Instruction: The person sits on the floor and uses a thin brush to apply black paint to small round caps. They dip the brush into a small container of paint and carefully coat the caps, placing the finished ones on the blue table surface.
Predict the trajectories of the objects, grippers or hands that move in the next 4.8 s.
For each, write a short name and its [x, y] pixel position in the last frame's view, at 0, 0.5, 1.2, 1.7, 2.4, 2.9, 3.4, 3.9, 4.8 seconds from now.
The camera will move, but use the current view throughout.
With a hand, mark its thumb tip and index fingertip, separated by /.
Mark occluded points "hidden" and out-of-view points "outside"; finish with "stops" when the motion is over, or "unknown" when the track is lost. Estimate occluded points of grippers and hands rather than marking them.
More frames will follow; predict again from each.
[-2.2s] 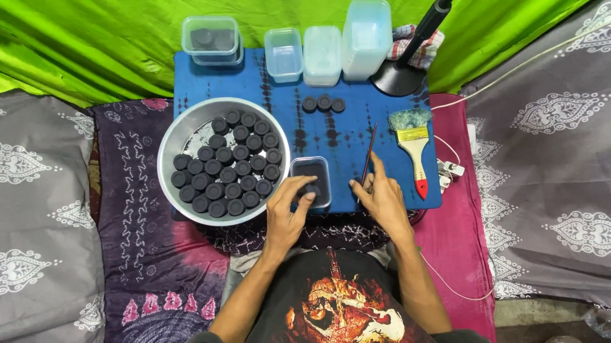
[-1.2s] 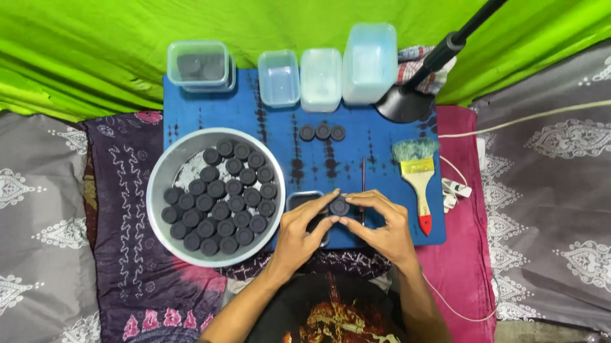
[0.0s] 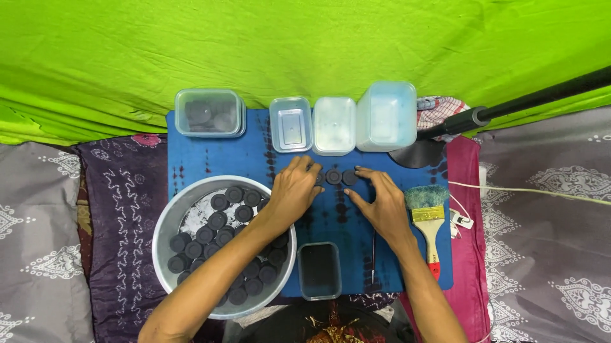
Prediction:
thin brown paintbrush: [373, 248] [373, 248] [373, 248] [373, 248] [373, 248] [373, 248] [373, 248] [373, 265] [284, 302]
left hand: [319, 190]/[319, 167] [319, 190]/[316, 167] [319, 191]/[315, 167] [317, 188]/[313, 170] [333, 204]/[322, 168] [350, 286]/[339, 285] outside/[353, 331] outside outside/[291, 336]
right hand: [349, 188]/[357, 173] [348, 188]/[350, 170] [348, 192]/[352, 167] [348, 191]/[351, 170] [360, 206]/[366, 182] [372, 276]/[369, 257] [367, 281]/[373, 248] [376, 311]/[381, 282] [336, 324]/[338, 309]

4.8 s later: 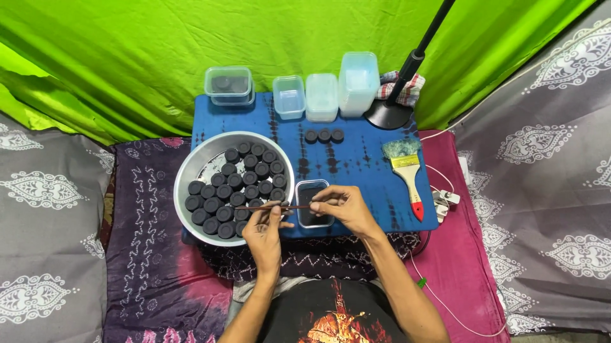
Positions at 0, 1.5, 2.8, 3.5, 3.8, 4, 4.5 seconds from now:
thin brown paintbrush: [277, 208] [268, 202] [274, 204] [269, 200] [268, 198] [267, 197] [261, 196]
left hand: [277, 206]/[280, 201] [296, 200]/[297, 199] [301, 205]/[302, 202] [296, 199]/[296, 197] [295, 197]/[297, 198] [290, 195]/[294, 199] [288, 195]/[289, 199]
right hand: [314, 208]/[315, 198] [322, 191]/[322, 189] [320, 205]/[317, 204] [310, 212]/[311, 198] [310, 204]/[307, 201] [307, 204]/[306, 201] [305, 210]/[305, 197]

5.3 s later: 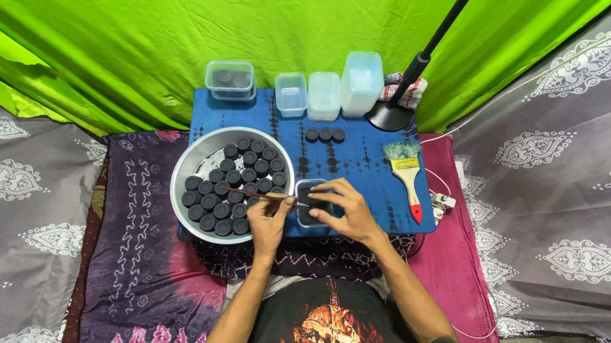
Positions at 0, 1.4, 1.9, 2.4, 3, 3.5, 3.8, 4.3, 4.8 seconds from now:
left hand: [293, 198]/[291, 201] [307, 204]/[306, 203] [298, 203]/[300, 200] [301, 205]/[301, 201] [300, 203]/[300, 198] [298, 203]/[299, 199] [302, 206]/[302, 202] stops

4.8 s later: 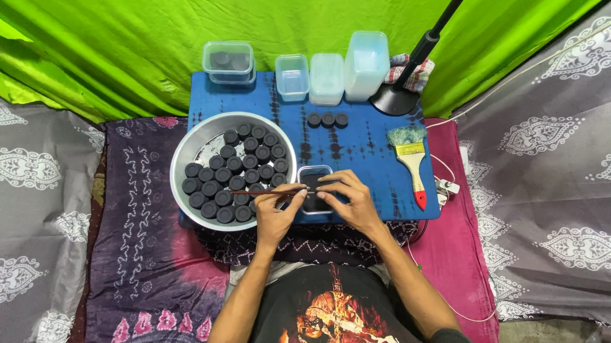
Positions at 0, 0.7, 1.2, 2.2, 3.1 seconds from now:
right hand: [321, 193]/[319, 191] [326, 189]/[324, 187] [325, 187]/[324, 185] [322, 189]/[318, 185] [331, 185]/[328, 183]

